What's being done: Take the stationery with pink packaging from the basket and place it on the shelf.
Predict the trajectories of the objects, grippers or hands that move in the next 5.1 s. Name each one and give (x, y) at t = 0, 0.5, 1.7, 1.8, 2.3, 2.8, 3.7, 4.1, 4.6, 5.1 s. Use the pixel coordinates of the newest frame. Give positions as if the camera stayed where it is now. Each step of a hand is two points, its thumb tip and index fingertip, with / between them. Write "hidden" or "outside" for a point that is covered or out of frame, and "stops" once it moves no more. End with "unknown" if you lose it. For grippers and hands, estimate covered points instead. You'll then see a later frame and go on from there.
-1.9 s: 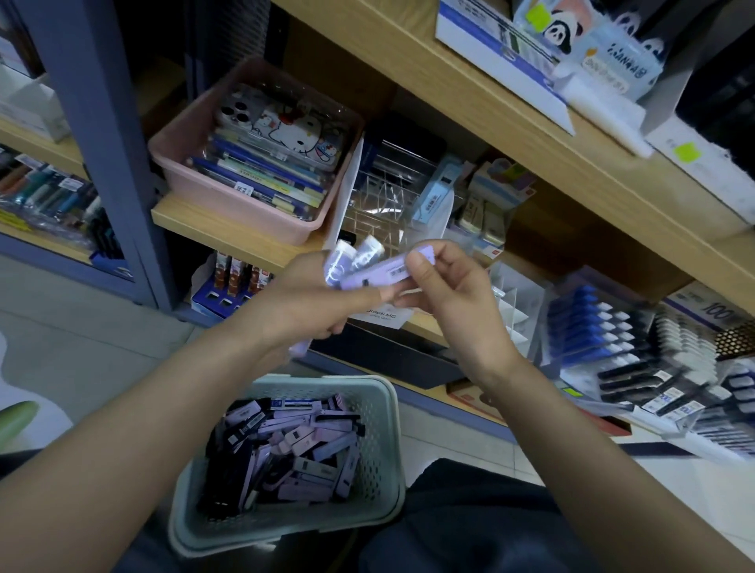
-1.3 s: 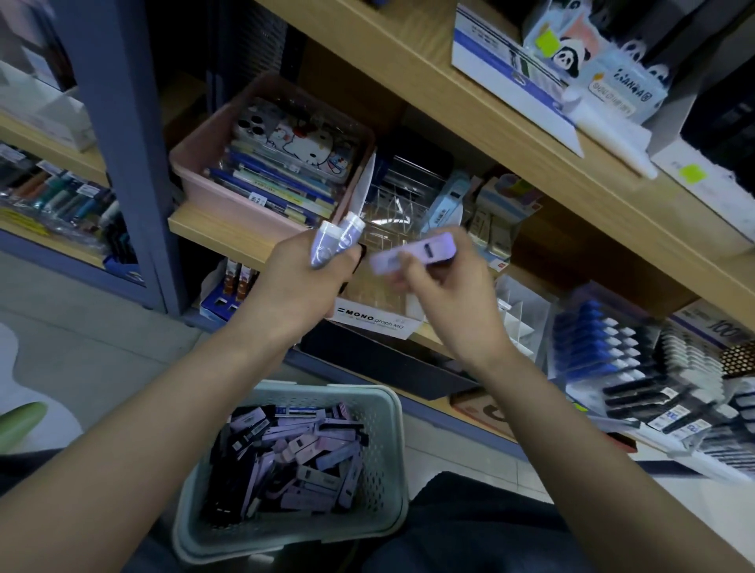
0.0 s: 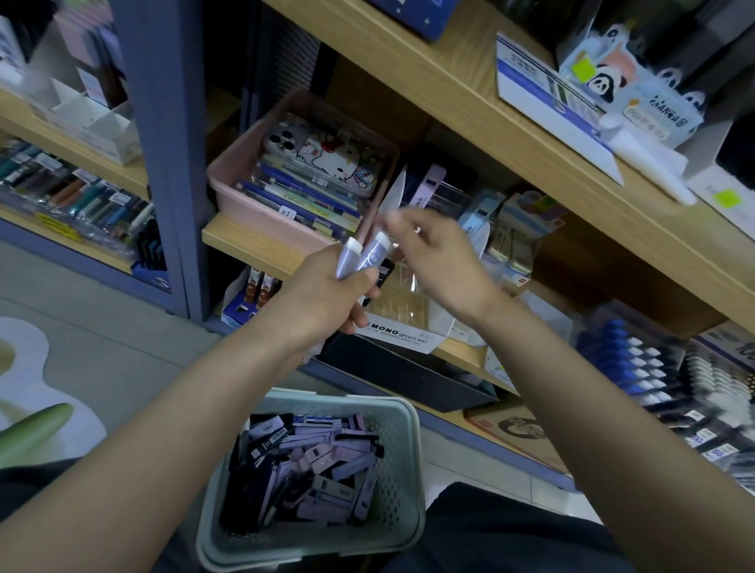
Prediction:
clear white-capped lead tube: (373, 255) (449, 279) (661, 411) (654, 412) hidden hidden hidden hidden hidden hidden
clear white-capped lead tube: (348, 260) (377, 260) (556, 421) (569, 422) (604, 426) (705, 422) (642, 414) hidden hidden hidden
left hand: (371, 260)/(380, 263) (390, 252)/(378, 266) (559, 420)/(570, 428) (573, 422)/(585, 427) (601, 433)/(599, 435) (650, 397)/(661, 388) (632, 384)/(631, 375) (625, 400)/(624, 381) (314, 479)/(303, 466) (297, 500)/(289, 473)
right hand: (386, 216)/(374, 230) (485, 259)/(468, 262) (685, 413)/(669, 400) (682, 415)/(664, 402) (687, 410)/(670, 407) (733, 420)/(727, 416) (646, 408)/(652, 399) (675, 414)/(661, 401) (411, 440)/(394, 422) (327, 512)/(332, 475)

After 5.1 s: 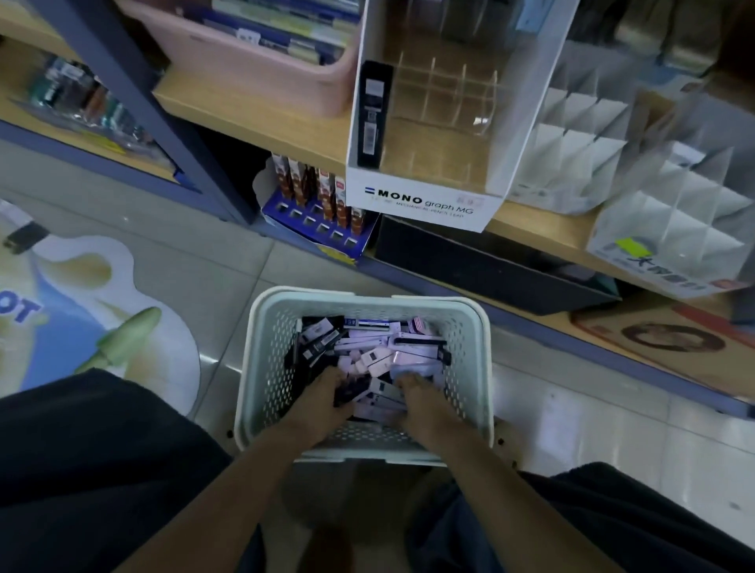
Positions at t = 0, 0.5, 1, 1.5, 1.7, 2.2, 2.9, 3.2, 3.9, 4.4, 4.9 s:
pink pencil lead case: hidden hidden hidden hidden hidden hidden hidden hidden (372, 356) (358, 420) (312, 245)
pink pencil lead case: hidden hidden (363, 361) (367, 363) (338, 350) (310, 327) (298, 333) (284, 342) (295, 317) (246, 298) (97, 8)
left hand: (352, 401)/(345, 375) (350, 383)/(350, 375) (351, 371)/(356, 364) (386, 365)/(397, 357) (350, 358)/(359, 357) (330, 336)/(342, 332) (310, 343)/(319, 333) (306, 356)/(308, 352) (353, 322)/(351, 306) (401, 354)/(353, 311) outside/(284, 68)
right hand: (384, 415)/(392, 379) (410, 389)/(396, 370) (398, 351)/(393, 355) (380, 345)/(378, 349) (383, 327)/(380, 330) (338, 359)/(322, 345) (371, 421)/(380, 384) (375, 410)/(381, 389) (330, 395)/(358, 337) (292, 484)/(337, 375) (293, 143)/(267, 272)

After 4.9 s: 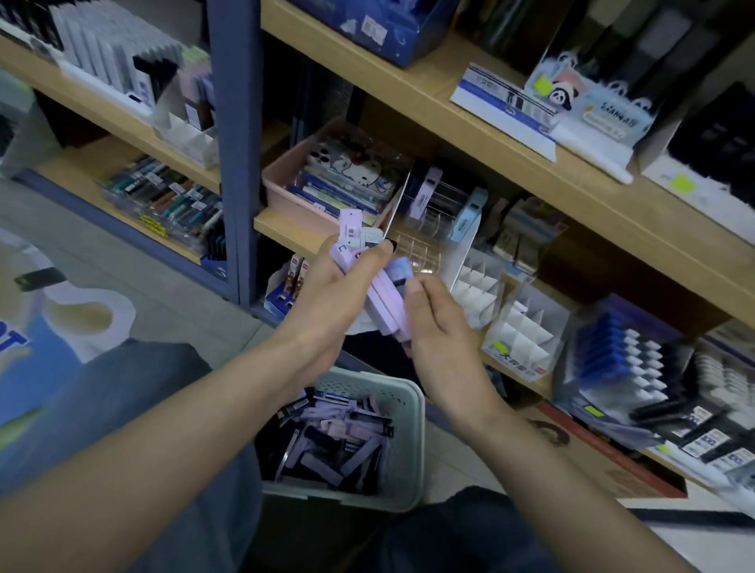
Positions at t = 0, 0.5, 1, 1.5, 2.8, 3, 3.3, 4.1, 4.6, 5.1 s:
lavender pencil lead case: (400, 272) (442, 207) (450, 196) (441, 199) (433, 189) stops
pink pencil lead case: (387, 300) (372, 242) (371, 251) (379, 255) (461, 200) (460, 190) (452, 198) (427, 201) (418, 194) (417, 184)
pink pencil lead case: (376, 305) (366, 247) (365, 255) (372, 258) (380, 259) stops
pink pencil lead case: (350, 229) (333, 175) (341, 184) (350, 192) (346, 199) stops
white pencil lead case: (373, 237) (352, 188) (357, 197) (365, 204) (363, 207) (360, 203) stops
left hand: (393, 240)/(388, 250) (364, 191)/(356, 192) (370, 202)/(359, 202) (380, 205)/(369, 208) (376, 212)/(367, 219) (373, 207)/(365, 214) (369, 205)/(365, 211) (375, 207)/(367, 214) (375, 202)/(368, 213) (375, 195)/(367, 214)
right hand: (406, 272)/(387, 300) (447, 198)/(446, 202) (456, 190)/(466, 180) (451, 191)/(463, 170) (455, 203)/(465, 203) (458, 196)/(464, 192) (452, 193)/(464, 189) (442, 190)/(440, 183) (432, 175)/(436, 175) (375, 251)/(365, 248)

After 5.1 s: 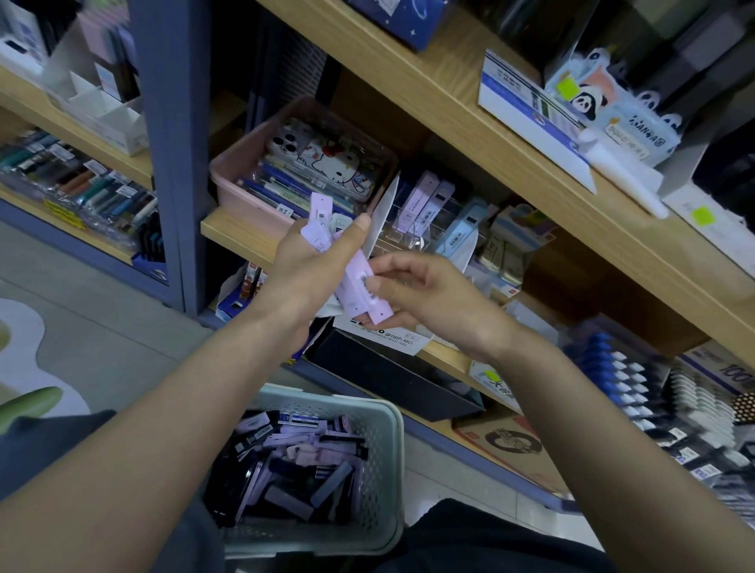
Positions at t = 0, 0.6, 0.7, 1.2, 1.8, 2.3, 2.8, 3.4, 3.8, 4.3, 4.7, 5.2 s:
pink pencil lead case: (368, 287) (441, 227) (448, 215) (426, 207) (412, 208) (412, 209) (412, 209) (412, 209) (412, 209) (412, 209) hidden hidden
lavender pencil lead case: (349, 292) (333, 290) (334, 290) (336, 288) (336, 283) (326, 283) (355, 257) (443, 203) (426, 197) (423, 209) (416, 211) (433, 204)
pink pencil lead case: (321, 214) (321, 215) (322, 216) (324, 215) (322, 212) (302, 207) (326, 211) (331, 214) (330, 214) (327, 214) (332, 216) (364, 241)
white pencil lead case: (341, 226) (345, 261) (345, 261) (348, 261) (348, 259) (329, 230) (343, 285) (352, 267) (352, 267) (350, 266) (353, 268) (368, 291)
left hand: (366, 213)/(353, 234) (353, 212)/(350, 227) (355, 214)/(349, 227) (356, 210)/(353, 224) (347, 203)/(351, 221) (313, 198)/(340, 231) (315, 197)/(350, 224) (347, 214)/(356, 224) (348, 215)/(357, 225) (345, 213)/(353, 223) (352, 216)/(359, 227) (397, 269)/(390, 254)
right hand: (366, 285)/(352, 280) (432, 233)/(438, 222) (437, 220)/(450, 214) (448, 195)/(439, 187) (425, 186)/(428, 192) (309, 313)/(315, 245) (344, 259)/(351, 266) (448, 199)/(452, 204) (443, 194)/(442, 189) (451, 191)/(445, 180) (434, 188)/(429, 183) (368, 221)/(365, 247)

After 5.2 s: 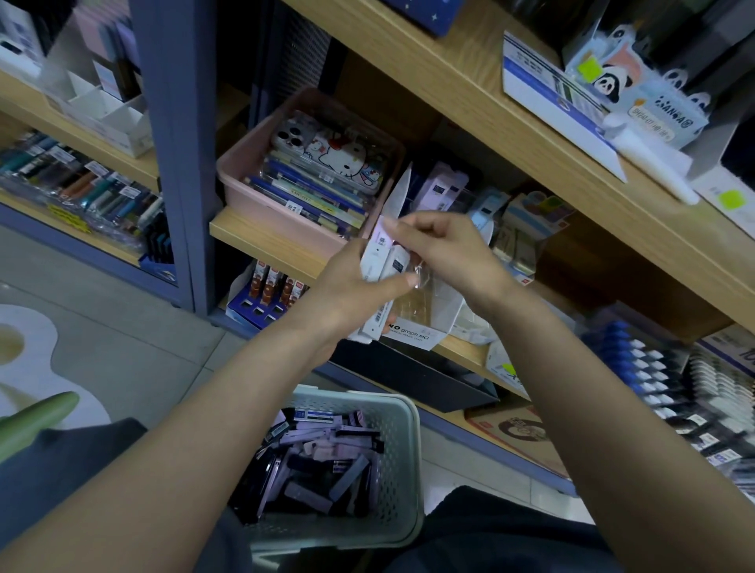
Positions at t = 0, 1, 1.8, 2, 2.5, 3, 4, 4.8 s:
pink pencil lead case: (382, 239) (440, 238) (427, 205) stops
white pencil lead case: (387, 289) (365, 268) (368, 271) (367, 271) (354, 261) (403, 268) (481, 205) (460, 210)
clear lead case with wide white cap: hidden hidden hidden hidden (341, 294) (365, 297) (378, 304) (399, 299)
white pencil lead case: (372, 266) (346, 247) (351, 246) (349, 246) (325, 235) (348, 249) (364, 254) (380, 251)
left hand: (416, 266)/(408, 251) (390, 241)/(383, 228) (392, 243)/(386, 237) (391, 242)/(384, 234) (345, 222)/(359, 224) (368, 242)/(386, 235) (381, 250)/(392, 244) (397, 249)/(408, 241)
right hand: (384, 218)/(381, 245) (424, 243)/(428, 232) (436, 196)/(445, 195) (445, 193)/(452, 183) (370, 254)/(378, 248) (389, 287)/(401, 279) (481, 204)/(483, 207) (477, 200)/(485, 184)

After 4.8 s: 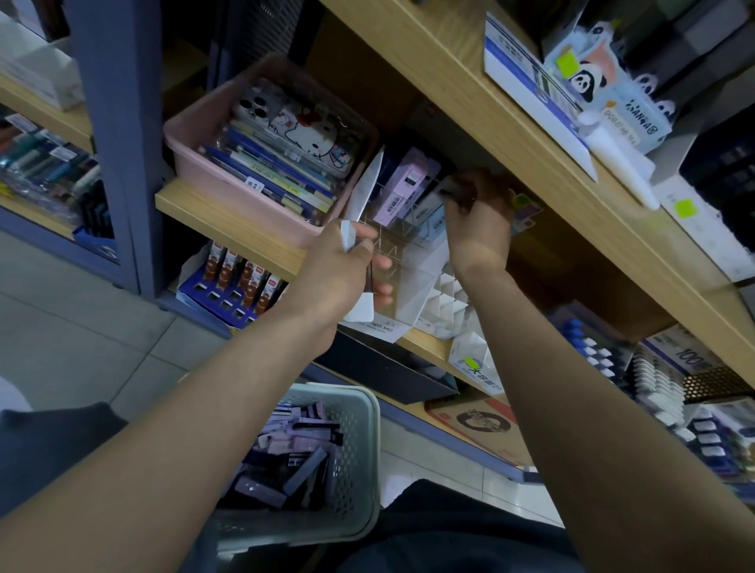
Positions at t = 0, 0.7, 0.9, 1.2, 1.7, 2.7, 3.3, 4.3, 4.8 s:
clear lead case with wide white cap: (365, 289) (350, 248) (377, 248) (440, 291) (519, 305) hidden hidden hidden hidden
white pencil lead case: (347, 237) (316, 215) (325, 222) (362, 245) (418, 279) (437, 299) (459, 245) (436, 199) (433, 212)
left hand: (365, 236)/(377, 229) (338, 206)/(353, 191) (342, 211)/(361, 200) (367, 251)/(370, 247) (424, 275)/(428, 271) (434, 283)/(441, 275) (414, 246)/(429, 228) (388, 232)/(412, 186) (347, 289)/(366, 263)
right hand: (449, 191)/(458, 175) (337, 249)/(339, 234) (370, 243)/(369, 236) (440, 289)/(448, 282) (536, 304)/(536, 295) (434, 310)/(429, 296) (469, 243)/(474, 238) (439, 193)/(448, 182) (426, 257)/(427, 234)

